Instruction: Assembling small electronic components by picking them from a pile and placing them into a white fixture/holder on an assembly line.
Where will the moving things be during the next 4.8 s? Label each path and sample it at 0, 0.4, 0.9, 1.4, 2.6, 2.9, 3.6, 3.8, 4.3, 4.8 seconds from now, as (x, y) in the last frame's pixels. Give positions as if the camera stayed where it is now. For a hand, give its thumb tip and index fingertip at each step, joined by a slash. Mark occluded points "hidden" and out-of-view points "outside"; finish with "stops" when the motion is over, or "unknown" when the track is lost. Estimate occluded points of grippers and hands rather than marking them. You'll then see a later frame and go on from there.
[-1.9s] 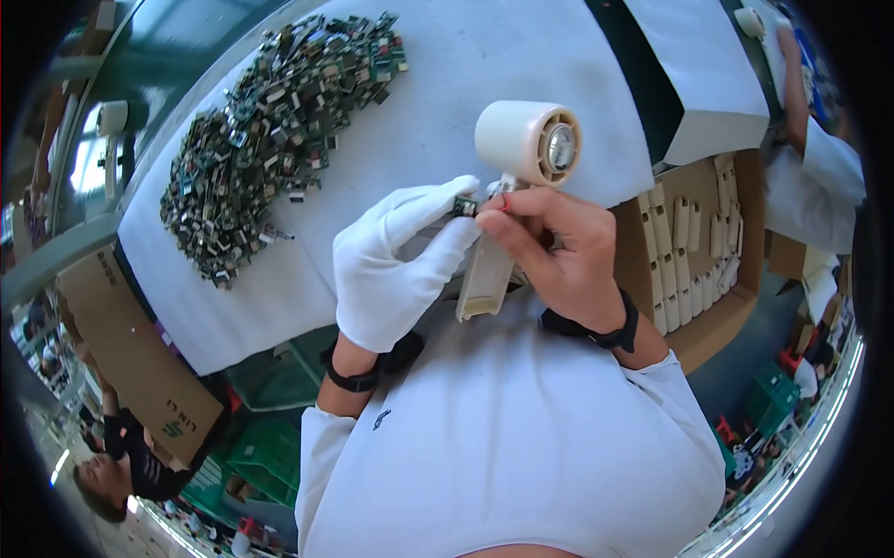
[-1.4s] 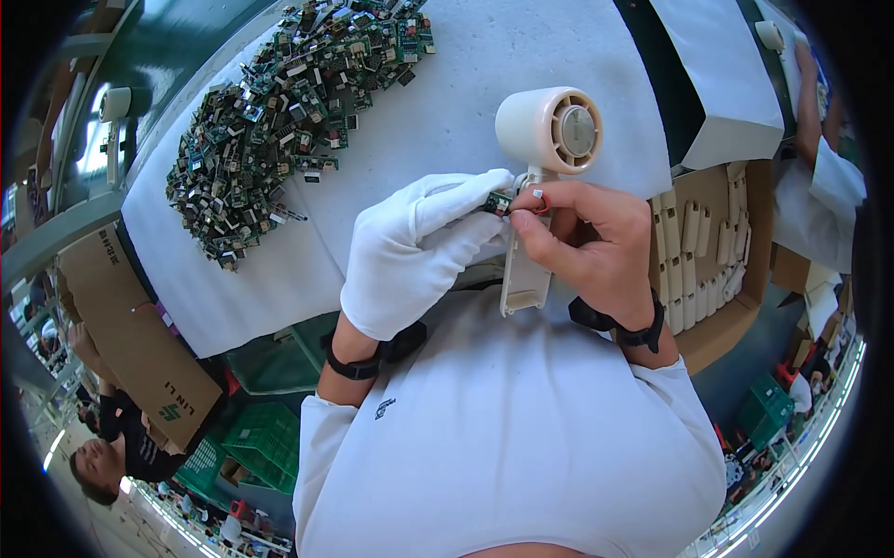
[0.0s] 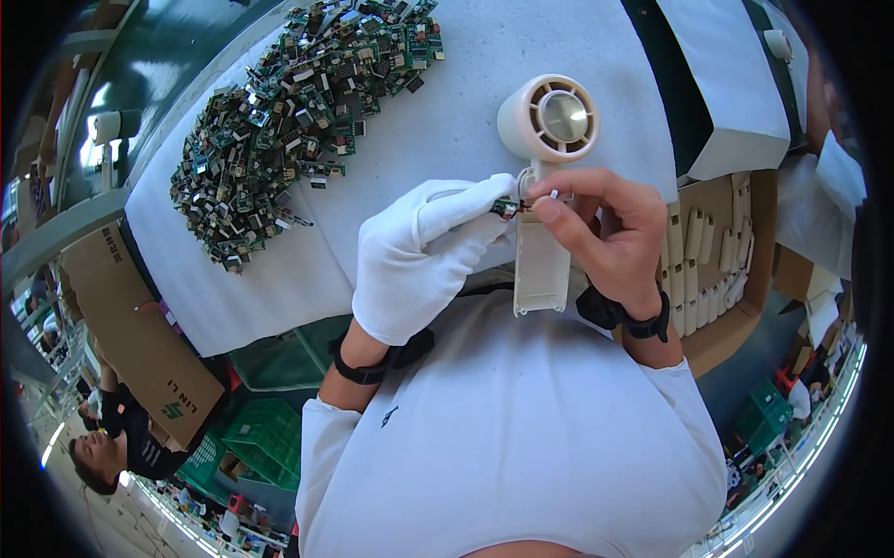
white handheld fan with open handle: (545, 170) (546, 166) (548, 164) (544, 162) (500, 186) (495, 175) (503, 167) (522, 77) outside outside
small green circuit board: (506, 208) (506, 194) (511, 194) (513, 196) (466, 220) (457, 202) (456, 183) (474, 101) outside outside
left hand: (490, 226)/(500, 180) (484, 215)/(496, 170) (488, 215)/(498, 172) (490, 216)/(501, 176) (473, 229)/(483, 196) (464, 221)/(471, 189) (443, 222)/(436, 184) (368, 200)/(342, 173) (354, 182)/(337, 158) (363, 191)/(345, 168)
right hand: (535, 213)/(537, 190) (533, 242)/(520, 213) (541, 223)/(540, 202) (542, 214)/(539, 200) (507, 229)/(516, 213) (494, 226)/(503, 208) (531, 158)/(505, 69) (540, 53)/outside outside unknown

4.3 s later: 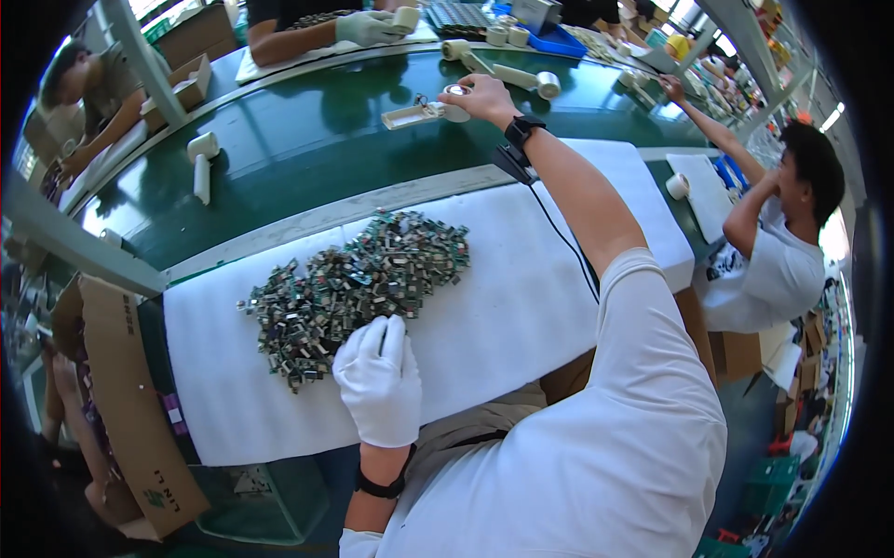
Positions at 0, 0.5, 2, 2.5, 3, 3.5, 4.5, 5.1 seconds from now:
white handheld fan with open handle: (436, 109) (328, 176) stops
white handheld fan with open handle: (532, 82) (531, 85) (543, 302) (530, 296) (520, 297) (523, 302) (525, 316) (525, 327)
small green circuit board: (420, 100) (398, 109) hidden hidden hidden hidden hidden hidden
small green circuit board: hidden hidden hidden hidden hidden (493, 343) (506, 328) (509, 336)
left hand: (400, 341)/(397, 320) (404, 349)/(401, 328) (435, 361)/(441, 339) (491, 363)/(509, 332) (516, 370)/(529, 348) (488, 328)/(481, 313) (496, 345)/(499, 313) (501, 353)/(503, 322)
right hand: (436, 99)/(456, 88) (461, 75)/(479, 69) (535, 356)/(544, 352) (520, 327)/(509, 308) (515, 325)/(510, 310) (515, 319)/(509, 307) (522, 334)/(519, 326) (519, 348)/(519, 335)

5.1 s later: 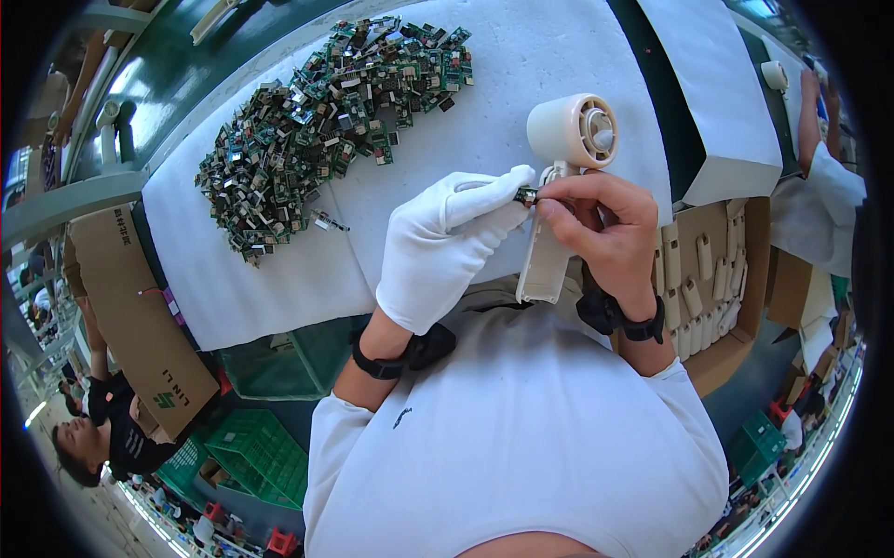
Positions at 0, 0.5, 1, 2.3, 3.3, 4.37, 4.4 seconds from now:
small green circuit board: (527, 195) (530, 207) (521, 193) (519, 186) (525, 191) (498, 213) (498, 213)
left hand: (513, 219)/(519, 173) (514, 228)/(531, 190) (512, 215)/(519, 173) (506, 209)/(513, 166) (512, 207)/(519, 168) (467, 232)/(464, 195) (439, 236)/(431, 204)
right hand: (541, 213)/(544, 195) (545, 222)/(546, 202) (550, 220)/(553, 190) (530, 223)/(533, 212) (555, 194)/(562, 180) (536, 195)/(555, 154) (539, 180)/(557, 133)

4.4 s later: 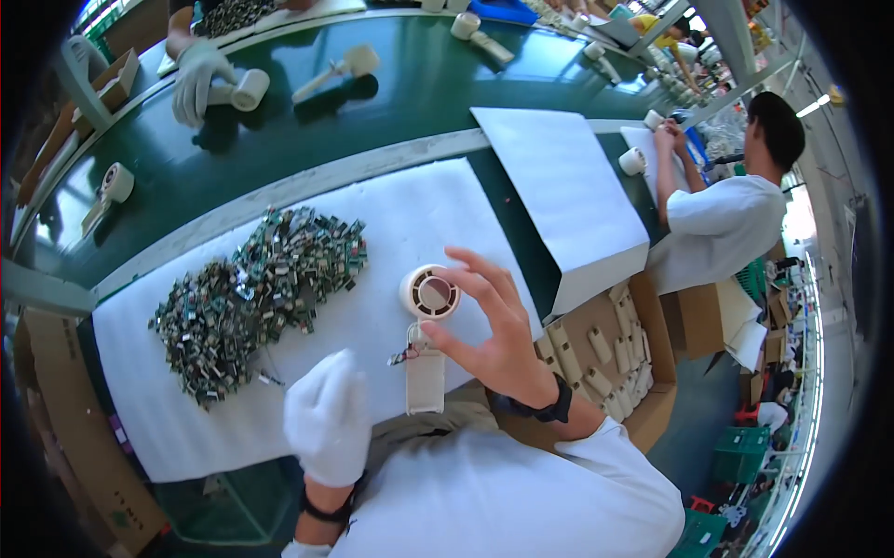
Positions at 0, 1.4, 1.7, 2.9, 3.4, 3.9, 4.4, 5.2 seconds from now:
white handheld fan with open handle: (427, 326) (274, 145) (158, 140) stops
white handheld fan with open handle: (342, 71) (342, 71) (263, 104) (246, 99) stops
white handheld fan with open handle: (476, 35) (476, 35) (476, 35) (415, 46) (385, 65) (420, 119) (406, 266) (392, 297)
small green circuit board: hidden hidden hidden (307, 376) (307, 376) (318, 370) (314, 368) (373, 359)
left hand: (354, 381)/(345, 357) (296, 386)/(281, 389) (297, 383)/(284, 386) (290, 399)/(287, 383) (302, 379)/(280, 357) (326, 378)/(311, 358) (317, 366)/(309, 353) (376, 372)/(366, 343)
right hand: (423, 329)/(430, 292) (336, 129)/(331, 95) (316, 94)/(339, 84) (430, 68)/(445, 55) (420, 71)/(432, 68) (454, 136)/(479, 127) (441, 383)/(465, 368) (406, 351)/(399, 334)

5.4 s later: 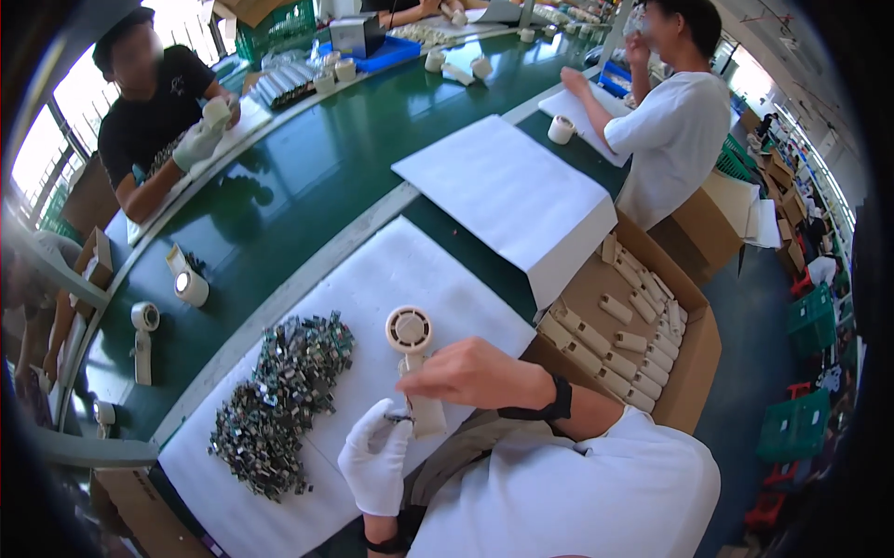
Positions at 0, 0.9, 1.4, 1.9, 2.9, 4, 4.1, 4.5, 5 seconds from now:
white handheld fan with open handle: (415, 360) (387, 371) (386, 375) (390, 396) (461, 396) (453, 397) (447, 396) (426, 396) (406, 388)
small green circuit board: (397, 416) (381, 393) (376, 392) (397, 397) (381, 402) (383, 399) (384, 398) (386, 398) (394, 398)
left hand: (404, 424)/(384, 403) (391, 409)/(364, 382) (391, 403)/(368, 379) (399, 410)/(383, 386) (377, 407)/(372, 391) (384, 403)/(374, 388) (385, 402)/(375, 387) (388, 407)/(376, 388) (395, 411)/(385, 391)
right hand: (417, 396)/(403, 384) (414, 376)/(399, 369) (407, 370)/(401, 366) (414, 394)/(411, 387) (402, 404)/(397, 396) (414, 417)/(408, 413) (417, 420)/(407, 419) (414, 426)/(402, 420) (414, 413)/(404, 405)

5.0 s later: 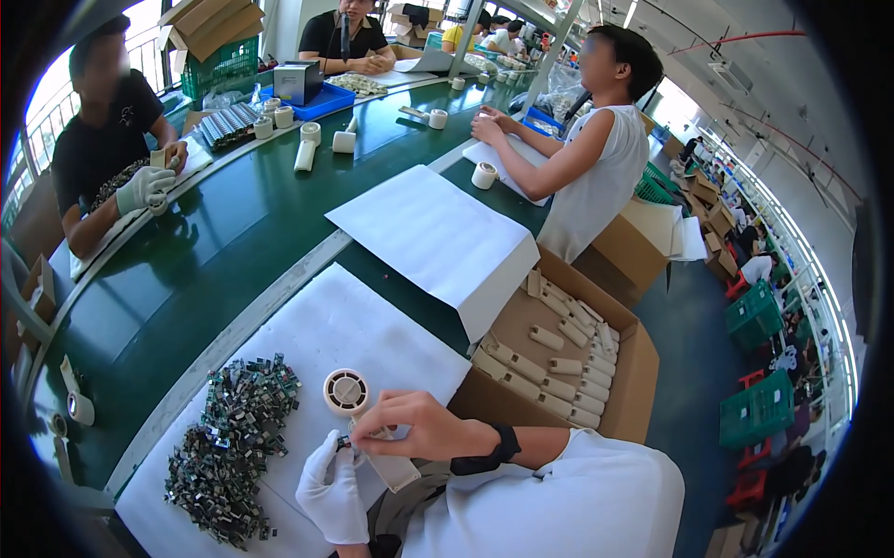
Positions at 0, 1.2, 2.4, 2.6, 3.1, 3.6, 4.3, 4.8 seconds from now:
white handheld fan with open handle: (362, 418) (361, 419) (361, 417) (362, 420) (361, 408) (370, 409) (371, 407) (354, 366)
small green circuit board: (344, 441) (361, 434) (359, 437) (361, 436) (373, 431) (385, 426) (377, 432) (357, 394)
left hand: (346, 455)/(333, 436) (359, 450)/(346, 429) (366, 453)/(352, 436) (371, 460)/(353, 439) (386, 446)/(365, 413) (406, 487)/(397, 468) (285, 531)/(260, 530) (279, 529)/(264, 528)
right hand: (366, 452)/(355, 445) (374, 430)/(360, 418) (369, 444)/(366, 427) (369, 447)/(368, 428) (382, 419)/(384, 407) (392, 409)/(390, 396) (370, 387)/(344, 358) (352, 358)/(307, 331)

